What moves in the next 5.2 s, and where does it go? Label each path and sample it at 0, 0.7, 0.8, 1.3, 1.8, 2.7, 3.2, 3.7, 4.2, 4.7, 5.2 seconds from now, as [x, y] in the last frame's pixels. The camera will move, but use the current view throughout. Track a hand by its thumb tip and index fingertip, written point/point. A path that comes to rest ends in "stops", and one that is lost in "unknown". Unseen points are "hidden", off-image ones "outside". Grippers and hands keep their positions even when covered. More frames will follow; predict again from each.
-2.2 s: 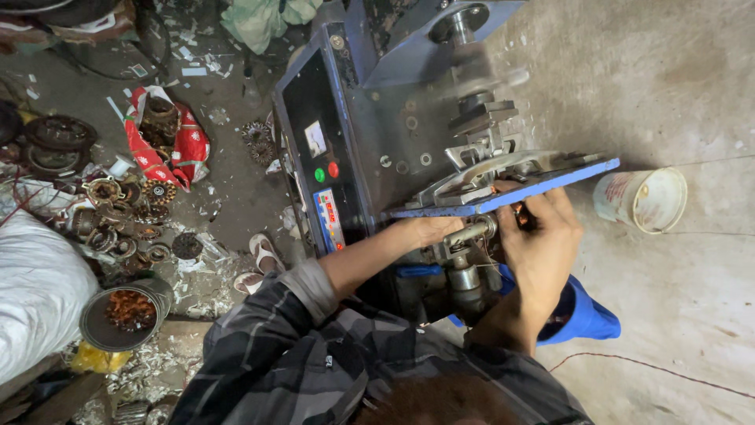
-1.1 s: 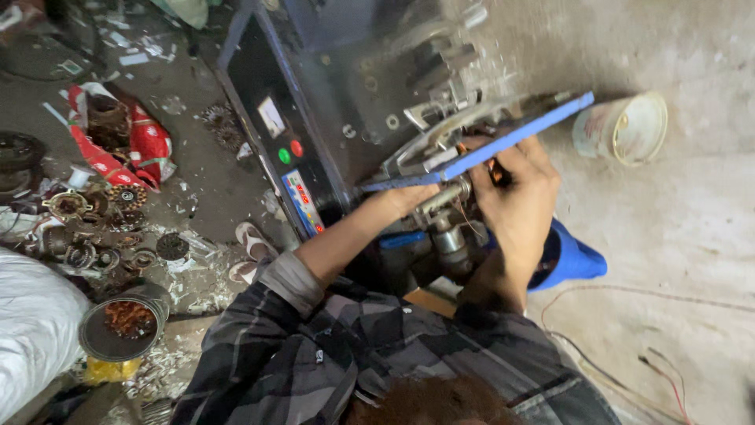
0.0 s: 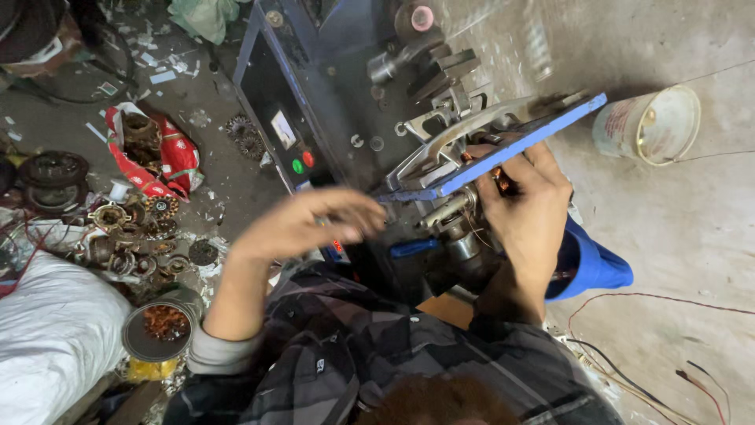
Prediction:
round stator with copper windings: [486, 187] [483, 180] [489, 185] [485, 189] [480, 187] [479, 202] [473, 208] [463, 207] [474, 209] [471, 203] [475, 198]
perforated metal winding arm with counterweight: [422, 45] [418, 39] [426, 39] [381, 123] stops
left hand: [358, 236]/[380, 214] [386, 111]/[360, 48] [394, 118]/[369, 32] [384, 216]/[385, 203] [459, 215]/[452, 161] [467, 232]/[465, 188] [462, 236]/[463, 193] [441, 226]/[430, 174] [444, 183]/[465, 177] [452, 179]/[473, 169] [458, 172]/[478, 167]
right hand: [475, 170]/[479, 145] [472, 166]/[472, 144] [477, 164]/[479, 141] [473, 173]/[476, 150] [471, 173]/[480, 152] [480, 198]/[512, 188] [477, 201]/[503, 178] [470, 199]/[477, 189] [470, 195]/[480, 184] [472, 190]/[480, 177] [468, 186]/[477, 174]

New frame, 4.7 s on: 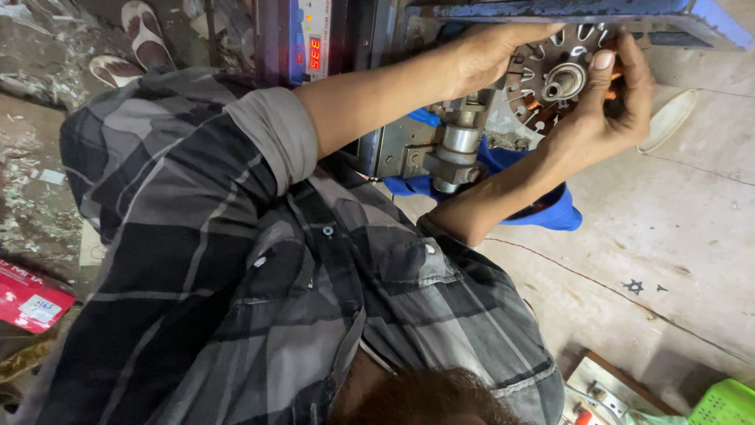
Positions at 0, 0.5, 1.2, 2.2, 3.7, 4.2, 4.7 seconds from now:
round stator with copper windings: [565, 74] [570, 70] [639, 56] [668, 34] [611, 61] stops
left hand: [557, 29]/[573, 31] [555, 26]/[571, 33] outside outside [548, 33]/[558, 35] [548, 34]/[560, 25] [543, 18]/[557, 9]
right hand: [605, 52]/[628, 38] [609, 44]/[635, 31] [644, 24]/outside outside [695, 12]/outside [677, 17]/outside [675, 19]/outside

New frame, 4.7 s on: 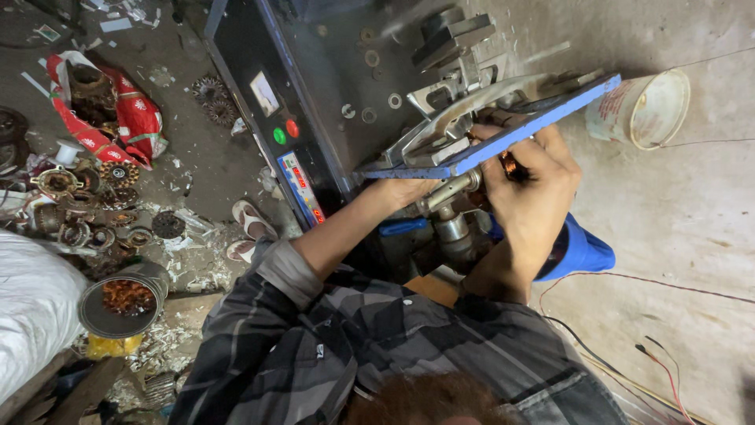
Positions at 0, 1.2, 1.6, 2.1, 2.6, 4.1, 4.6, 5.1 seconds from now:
left hand: [444, 149]/[458, 134] [451, 152]/[462, 131] [455, 148]/[459, 146] [457, 152]/[467, 141] [448, 147]/[464, 126] [455, 150]/[471, 139] [462, 148]/[475, 143] [453, 150]/[466, 139]

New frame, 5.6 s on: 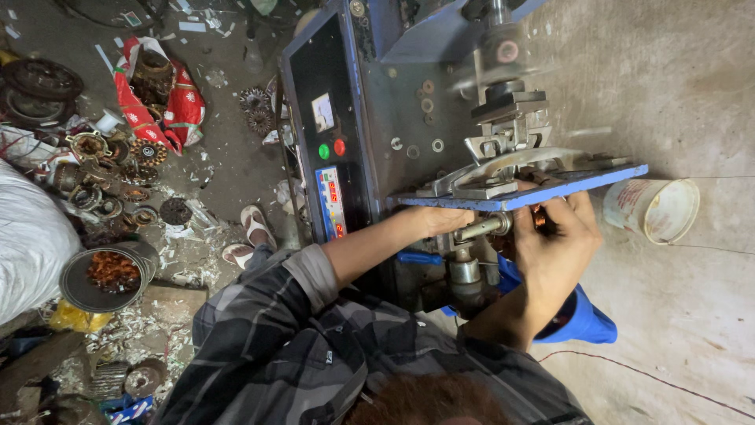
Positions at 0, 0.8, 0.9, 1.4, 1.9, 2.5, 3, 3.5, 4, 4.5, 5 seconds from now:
round stator with copper windings: [520, 220] [521, 219] [522, 219] [515, 222] [515, 225] [515, 224] [514, 225] [514, 225] [514, 225] [516, 225] [537, 211]
left hand: [486, 193]/[499, 186] [491, 198]/[504, 192] [485, 208]/[505, 186] [479, 193]/[494, 193] [481, 197]/[494, 193] [484, 194]/[502, 190] [491, 213]/[505, 198] [466, 186]/[490, 189] [477, 194]/[491, 191] [477, 198]/[494, 188] [413, 241]/[426, 237]

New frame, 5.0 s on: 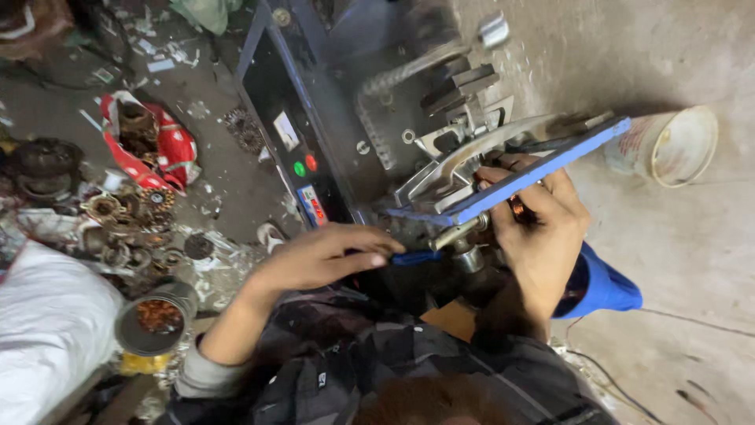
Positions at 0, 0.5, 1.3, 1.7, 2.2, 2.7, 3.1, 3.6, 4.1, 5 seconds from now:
round stator with copper windings: [501, 208] [504, 212] [498, 216] [492, 203] [473, 200] [481, 206] [475, 210] [476, 211] [490, 247] [486, 225]
left hand: [380, 261]/[397, 250] [371, 113]/[375, 37] [386, 48]/[382, 45] [399, 219]/[402, 211] [458, 223]/[445, 163] [468, 225]/[460, 176] [461, 236]/[468, 198] [462, 236]/[469, 197] [479, 255]/[497, 192] [458, 188]/[477, 180]
right hand: [491, 196]/[493, 167] [490, 197]/[493, 169] [483, 193]/[491, 169] [484, 193]/[491, 168] [474, 187]/[483, 170] [481, 202]/[505, 177] [481, 214]/[506, 189] [475, 203]/[483, 193] [497, 235]/[508, 227] [480, 219]/[487, 209]

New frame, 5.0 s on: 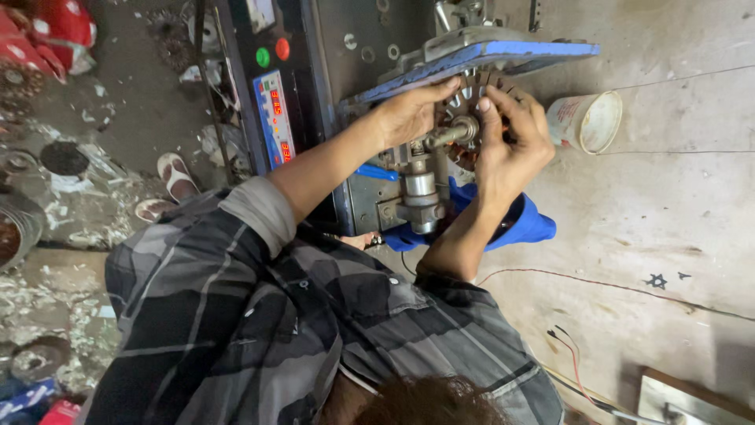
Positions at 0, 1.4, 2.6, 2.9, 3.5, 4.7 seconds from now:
left hand: [454, 83]/[471, 82] [451, 99]/[463, 96] [246, 107]/[249, 79] [296, 95]/[303, 85] [427, 119]/[442, 116] [441, 105]/[457, 99]
right hand: [485, 102]/[497, 89] [484, 95]/[502, 81] [490, 95]/[503, 77] [489, 92]/[503, 72] [492, 84]/[504, 62] [485, 97]/[496, 67]

